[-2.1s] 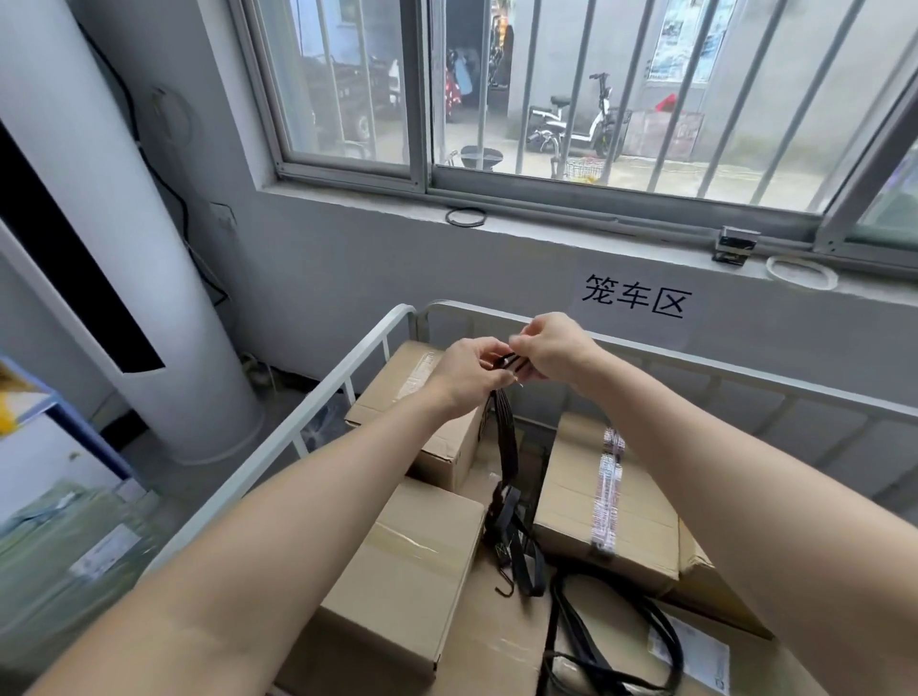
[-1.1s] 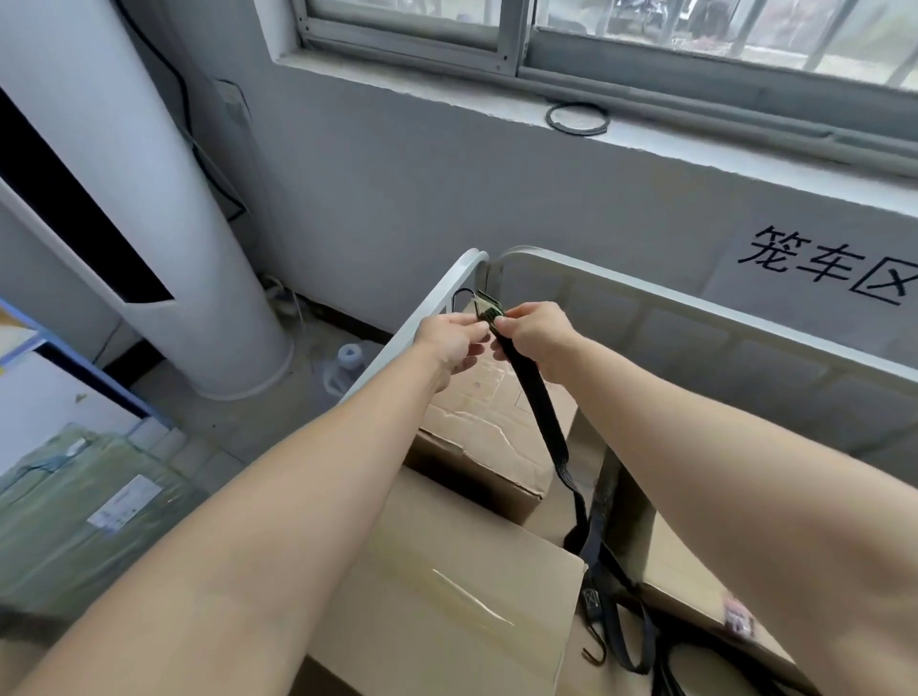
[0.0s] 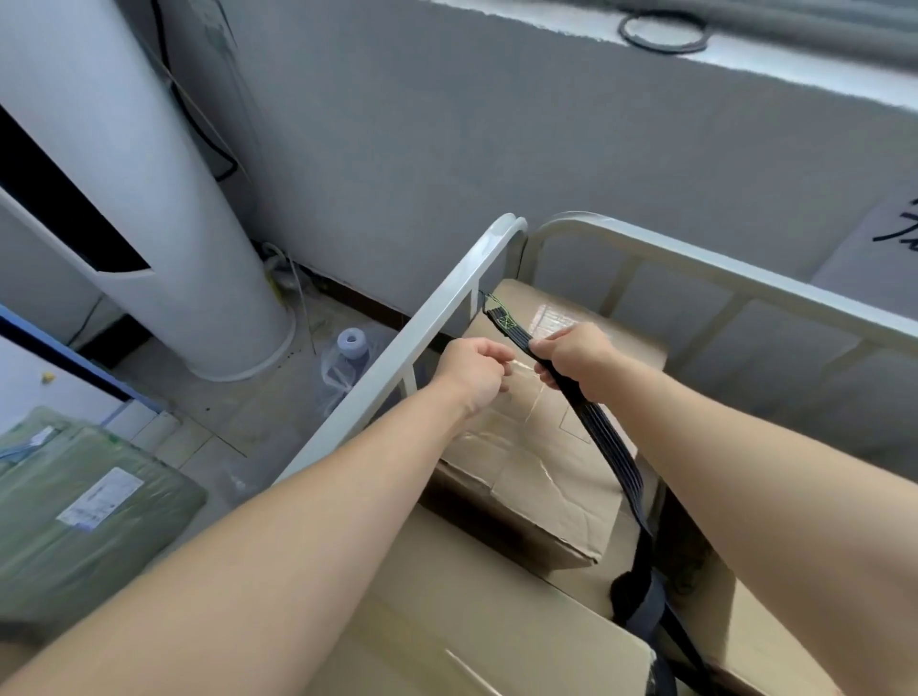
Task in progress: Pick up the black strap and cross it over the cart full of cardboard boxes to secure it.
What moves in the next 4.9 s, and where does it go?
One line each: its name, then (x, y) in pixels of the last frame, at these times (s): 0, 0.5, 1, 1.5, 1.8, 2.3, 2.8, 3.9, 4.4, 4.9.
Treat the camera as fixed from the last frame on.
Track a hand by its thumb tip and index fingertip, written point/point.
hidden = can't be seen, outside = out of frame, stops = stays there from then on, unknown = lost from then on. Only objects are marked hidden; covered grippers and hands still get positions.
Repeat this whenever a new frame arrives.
black elastic strap with hooks: (641, 524) (843, 670) hidden hidden hidden hidden hidden hidden hidden hidden
left hand: (490, 369)/(513, 358) (759, 486)/(756, 507) unknown
right hand: (532, 349)/(530, 362) (796, 501)/(795, 527) unknown

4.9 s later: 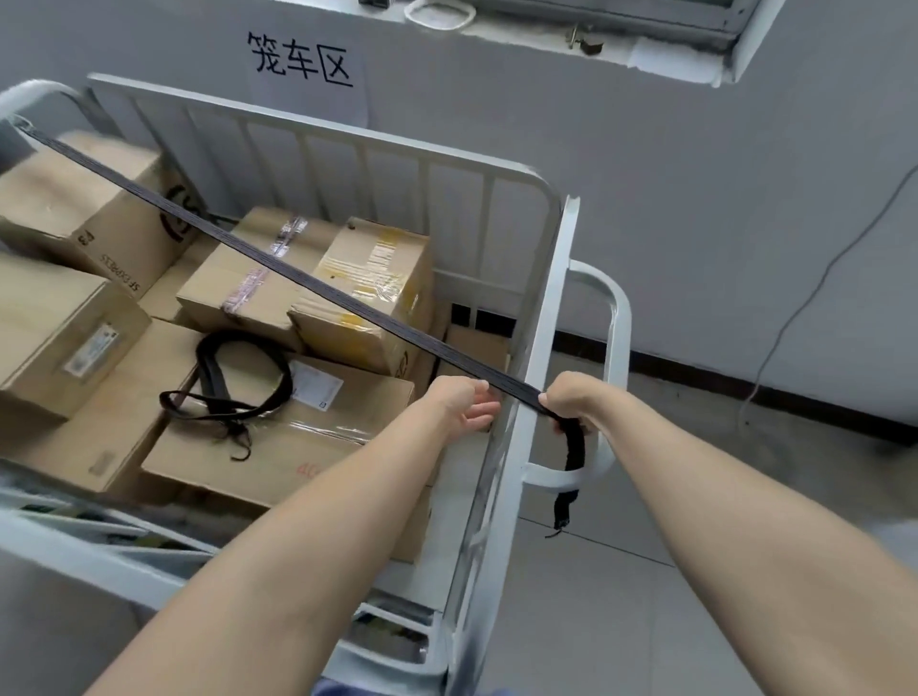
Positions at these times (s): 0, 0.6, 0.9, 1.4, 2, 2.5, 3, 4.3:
black elastic strap with hooks: (366, 313) (360, 313) (370, 316) (383, 325) (405, 356) (426, 372) (436, 390) (440, 367)
left hand: (487, 391)/(491, 391) (513, 434)/(525, 439) (530, 448)/(532, 457) (481, 448)/(479, 445) (506, 486)/(518, 493) (543, 488)/(547, 497) (528, 484)/(531, 483) (436, 474)/(436, 452)
right hand: (549, 401)/(550, 404) (554, 431)/(543, 446) (550, 435)/(534, 446) (545, 425)/(539, 432) (516, 400)/(515, 397) (516, 404)/(511, 401) (505, 409)/(502, 404) (549, 407)/(541, 406)

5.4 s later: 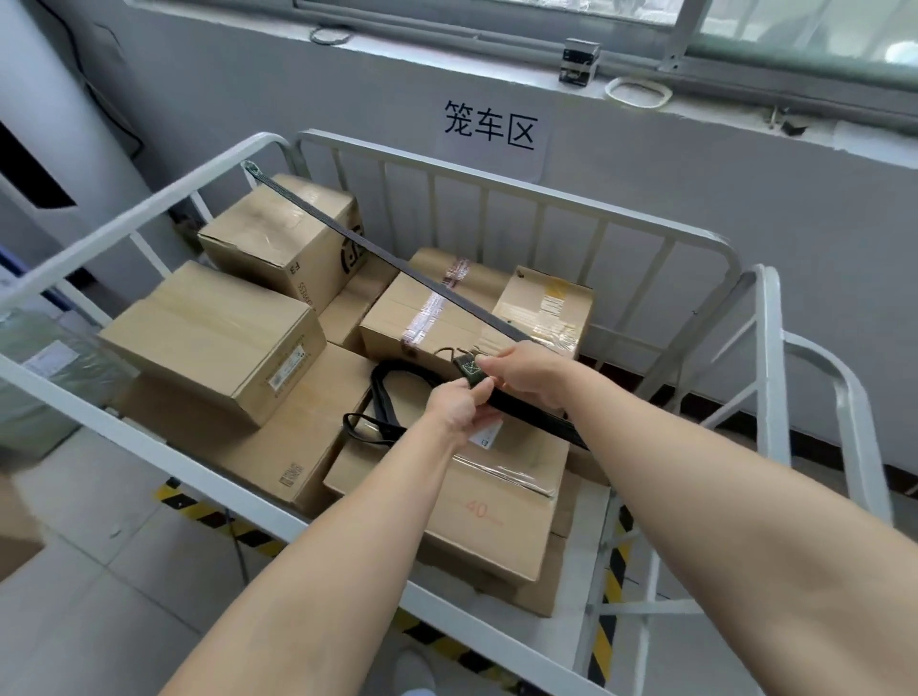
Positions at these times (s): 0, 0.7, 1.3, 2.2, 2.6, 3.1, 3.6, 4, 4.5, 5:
black elastic strap with hooks: (552, 423) (403, 273) (232, 199) (191, 179) (188, 316) (549, 340) stops
black elastic strap with hooks: (384, 405) (384, 405) (384, 405) (384, 405) (384, 405) (384, 405) (384, 405) (384, 405) (396, 415) (397, 305)
left hand: (492, 386)/(496, 385) (336, 298)/(341, 292) (135, 233)/(135, 233) (92, 297)/(90, 293) (78, 300)/(69, 286) (263, 261)/(269, 258) (391, 348)/(396, 346) (406, 358)/(412, 354) (412, 370)/(418, 369) (402, 281)/(409, 249)
right hand: (472, 358)/(483, 382) (339, 280)/(344, 295) (133, 224)/(131, 233) (89, 287)/(93, 293) (110, 298)/(119, 306) (293, 255)/(308, 264) (430, 346)/(440, 348) (436, 376)/(442, 376) (438, 404)/(446, 415) (417, 286)/(409, 293)

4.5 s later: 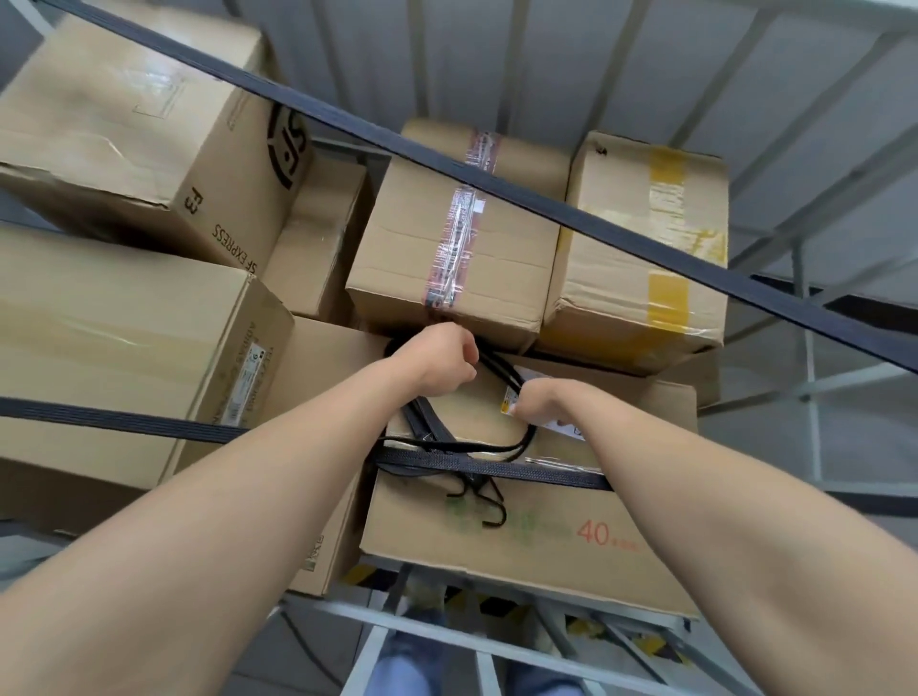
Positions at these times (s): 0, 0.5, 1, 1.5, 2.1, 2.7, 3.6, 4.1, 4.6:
black elastic strap with hooks: (445, 423) (462, 279) outside hidden hidden (798, 178) (608, 340) (893, 464) (828, 419)
left hand: (472, 365)/(475, 357) (509, 235)/(498, 135) unknown
right hand: (517, 404)/(526, 414) (554, 244)/(516, 259) unknown

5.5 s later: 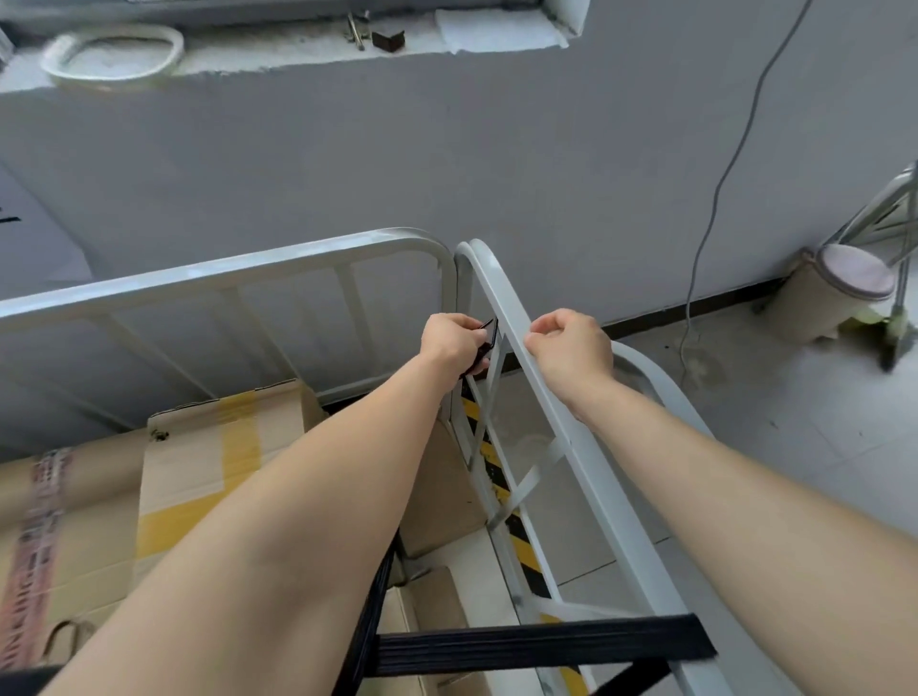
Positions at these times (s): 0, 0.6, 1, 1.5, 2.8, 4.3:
black elastic strap with hooks: (370, 610) outside outside hidden hidden outside
left hand: (479, 336)/(483, 335) (432, 436)/(429, 451) outside unknown
right hand: (536, 328)/(533, 325) (478, 410)/(480, 407) outside/(147, 672) unknown

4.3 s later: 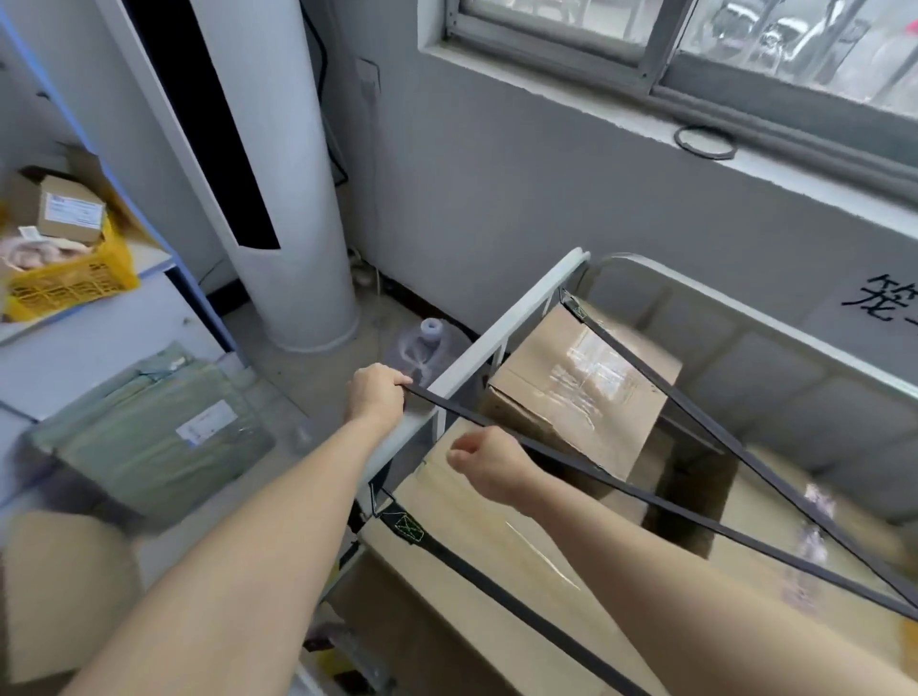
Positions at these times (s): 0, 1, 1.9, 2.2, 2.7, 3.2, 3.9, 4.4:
black elastic strap with hooks: (610, 481) (670, 510) (572, 492) (573, 495) (715, 582) outside outside outside
left hand: (387, 387)/(409, 379) (470, 425)/(483, 414) (767, 604)/(758, 619) (809, 626)/(807, 640) outside outside outside outside
right hand: (448, 449)/(447, 457) (479, 450)/(495, 477) (799, 596)/(757, 638) (835, 599)/(852, 613) outside outside unknown

